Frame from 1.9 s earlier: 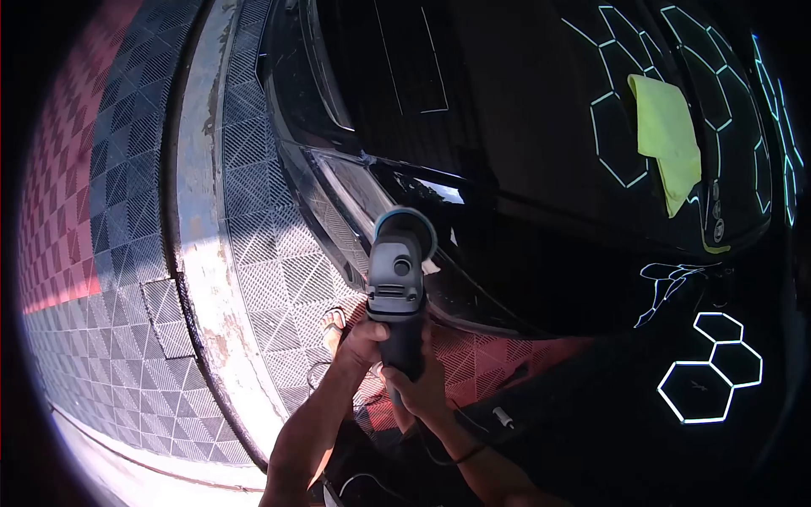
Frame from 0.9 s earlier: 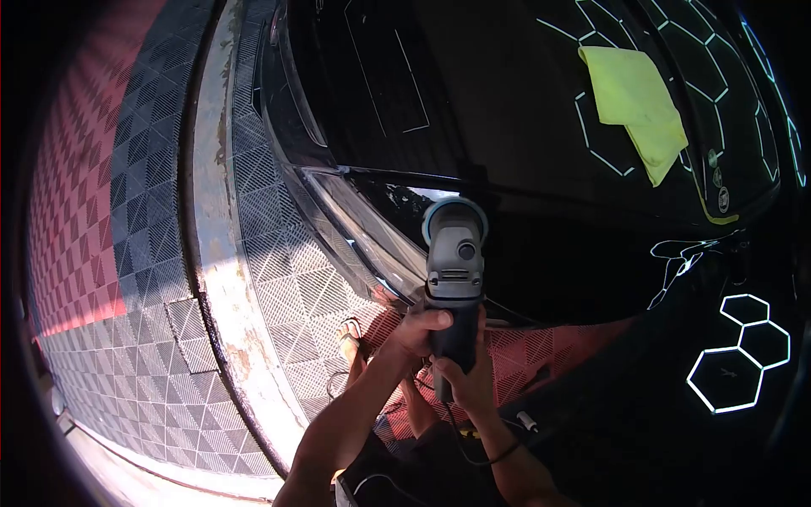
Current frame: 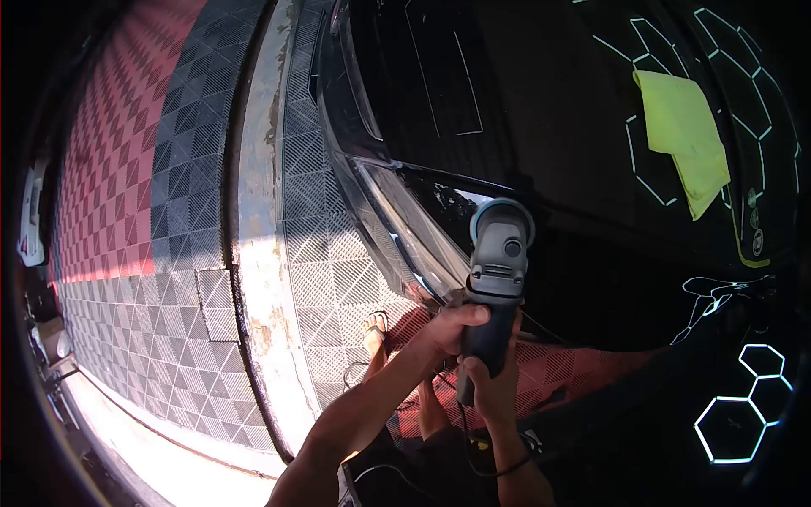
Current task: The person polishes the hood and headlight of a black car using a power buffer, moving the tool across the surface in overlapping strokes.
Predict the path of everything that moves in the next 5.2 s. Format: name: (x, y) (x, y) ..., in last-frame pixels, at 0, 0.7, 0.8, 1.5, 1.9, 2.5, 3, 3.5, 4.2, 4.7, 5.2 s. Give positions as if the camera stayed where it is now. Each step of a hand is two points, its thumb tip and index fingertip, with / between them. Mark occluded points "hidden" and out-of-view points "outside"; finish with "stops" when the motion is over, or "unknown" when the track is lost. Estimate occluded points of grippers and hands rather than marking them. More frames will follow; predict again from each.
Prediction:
grey and black power buffer with blue pad: (495, 285) (404, 242) (419, 250) (587, 307) (607, 307) (610, 309) (455, 270) (442, 282) (495, 298) (533, 351) (452, 301)
left hand: (477, 312)/(514, 295) (376, 266)/(436, 254) (392, 275)/(452, 262) (592, 333)/(598, 323) (618, 331)/(619, 318) (618, 334)/(619, 324) (431, 290)/(480, 279) (419, 311)/(474, 289) (496, 339)/(527, 314) (522, 381)/(534, 349) (430, 332)/(473, 317)
right hand: (459, 358)/(482, 329) (392, 324)/(435, 293) (405, 332)/(447, 302) (557, 377)/(547, 355) (580, 376)/(570, 358) (592, 380)/(569, 360) (432, 342)/(460, 318) (419, 345)/(455, 321) (485, 380)/(516, 331) (494, 402)/(496, 374) (424, 359)/(451, 332)

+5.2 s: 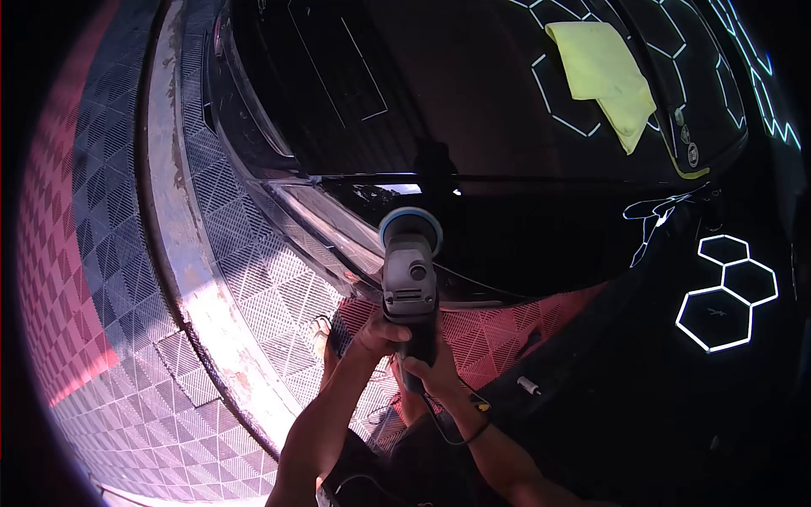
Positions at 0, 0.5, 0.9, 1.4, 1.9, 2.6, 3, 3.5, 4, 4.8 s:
grey and black power buffer with blue pad: (411, 299) (452, 301) (482, 293) (438, 292) (472, 297) (408, 282) (455, 281) (489, 287) (493, 307) (447, 286)
left hand: (402, 340)/(437, 309) (439, 335)/(471, 296) (478, 326)/(492, 296) (434, 330)/(463, 302) (465, 333)/(485, 308) (401, 321)/(440, 284) (449, 323)/(479, 292) (488, 324)/(507, 297) (492, 343)/(507, 316) (439, 325)/(462, 296)
right hand: (403, 361)/(418, 326) (438, 363)/(435, 336) (467, 357)/(450, 338) (431, 358)/(434, 329) (457, 361)/(442, 344) (403, 358)/(420, 314) (446, 349)/(438, 334) (477, 353)/(459, 330) (483, 368)/(460, 353) (440, 352)/(438, 329)

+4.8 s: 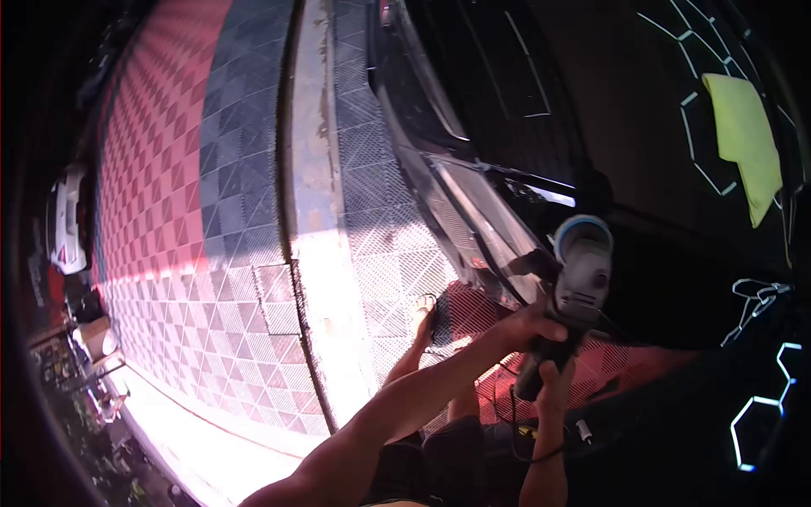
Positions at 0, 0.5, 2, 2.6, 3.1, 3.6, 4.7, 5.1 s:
grey and black power buffer with blue pad: (574, 304) (622, 315) (627, 376) (660, 353) (691, 341) (688, 334) (668, 347) (624, 353)
left hand: (559, 337)/(584, 317) (590, 332)/(592, 298) (616, 408)/(623, 371) (667, 389)/(668, 367) (701, 371)/(695, 349) (701, 369)/(696, 345) (676, 380)/(676, 359) (634, 395)/(642, 365)
right hand: (545, 363)/(548, 342) (573, 369)/(577, 351) (608, 421)/(602, 385) (625, 406)/(616, 379) (667, 389)/(648, 369) (667, 386)/(648, 365) (646, 401)/(631, 378) (593, 409)/(594, 377)

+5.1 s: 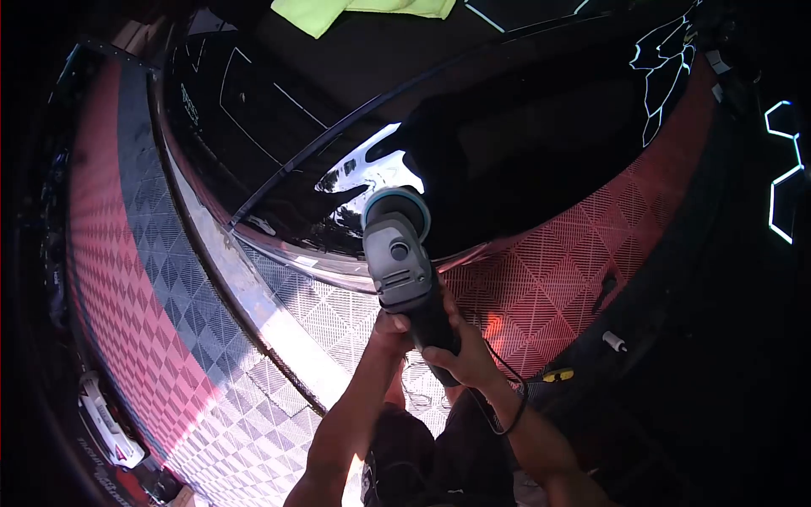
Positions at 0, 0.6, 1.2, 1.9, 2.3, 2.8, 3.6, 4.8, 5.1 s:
grey and black power buffer with blue pad: (403, 280) (383, 302) (411, 290) (421, 285) (351, 272) (397, 237) (451, 230) (337, 290) (307, 291)
left hand: (399, 326)/(440, 279) (386, 347)/(420, 309) (398, 339)/(426, 309) (406, 332)/(436, 305) (336, 317)/(392, 283) (386, 283)/(436, 252) (454, 267)/(490, 234) (315, 331)/(355, 287) (274, 323)/(321, 288)
right hand: (419, 356)/(434, 317) (388, 367)/(400, 329) (388, 358)/(395, 332) (399, 356)/(400, 331) (374, 372)/(402, 323) (408, 341)/(425, 301) (475, 330)/(480, 286) (370, 368)/(387, 328) (338, 361)/(356, 323)

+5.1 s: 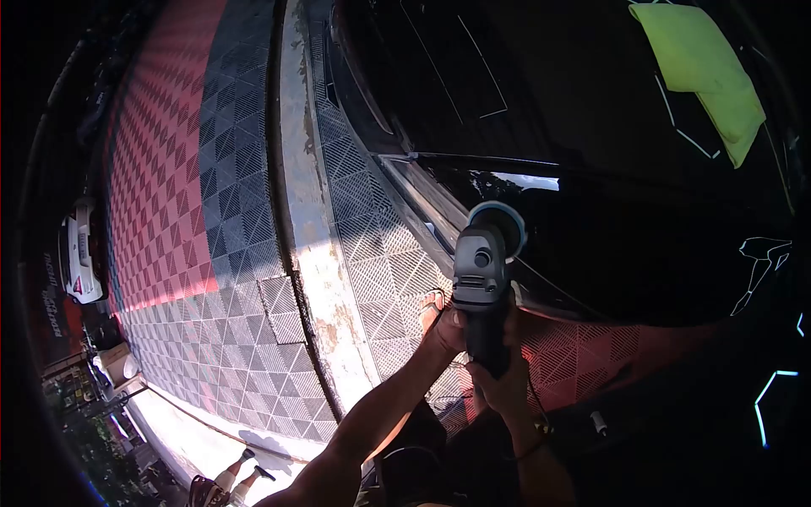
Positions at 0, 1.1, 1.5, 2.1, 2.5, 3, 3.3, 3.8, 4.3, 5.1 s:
grey and black power buffer with blue pad: (480, 285) (431, 232) (532, 258) (661, 286) (615, 320) (646, 337) (593, 312) (605, 316) (574, 315) (641, 344)
left hand: (453, 314)/(512, 296) (393, 256)/(462, 243) (523, 298)/(571, 276) (677, 325)/(679, 303) (621, 364)/(639, 334) (651, 375)/(659, 354) (602, 361)/(623, 328) (611, 361)/(628, 332) (578, 362)/(606, 326) (641, 378)/(648, 352)
right hand: (468, 367)/(496, 334) (421, 321)/(456, 290) (508, 359)/(537, 316) (633, 377)/(621, 338) (598, 400)/(600, 360) (609, 409)/(600, 376) (575, 395)/(584, 355) (577, 398)/(586, 357) (559, 399)/(576, 355) (602, 406)/(595, 375)

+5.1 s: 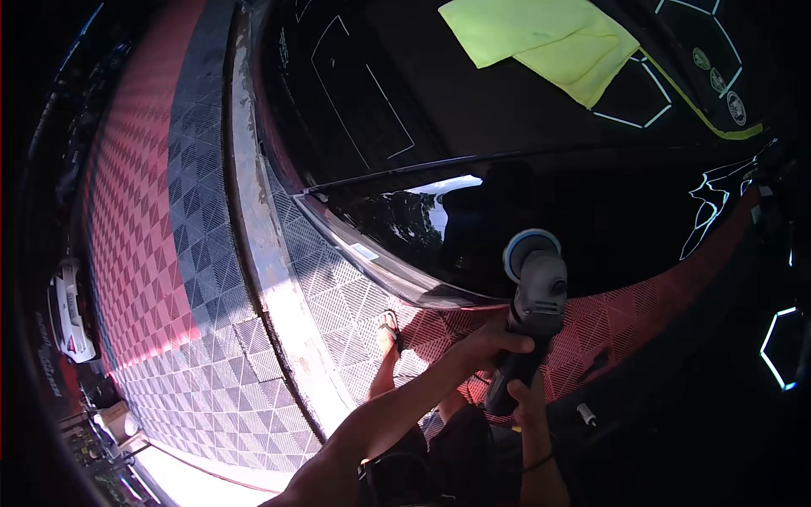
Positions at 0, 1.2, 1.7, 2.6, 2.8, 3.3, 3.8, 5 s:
grey and black power buffer with blue pad: (536, 314) (536, 317) (494, 330) (512, 324) (443, 308) (470, 315) (452, 320) (430, 305)
left hand: (526, 346)/(546, 321) (494, 356)/(504, 313) (483, 369)/(499, 333) (499, 363)/(513, 332) (437, 350)/(475, 325) (467, 361)/(483, 322) (443, 363)/(461, 328) (411, 337)/(447, 317)
right hand: (507, 383)/(506, 355) (498, 368)/(496, 354) (476, 390)/(481, 368) (480, 382)/(479, 338) (426, 369)/(446, 337) (444, 371)/(436, 332) (423, 369)/(422, 327) (400, 373)/(418, 343)

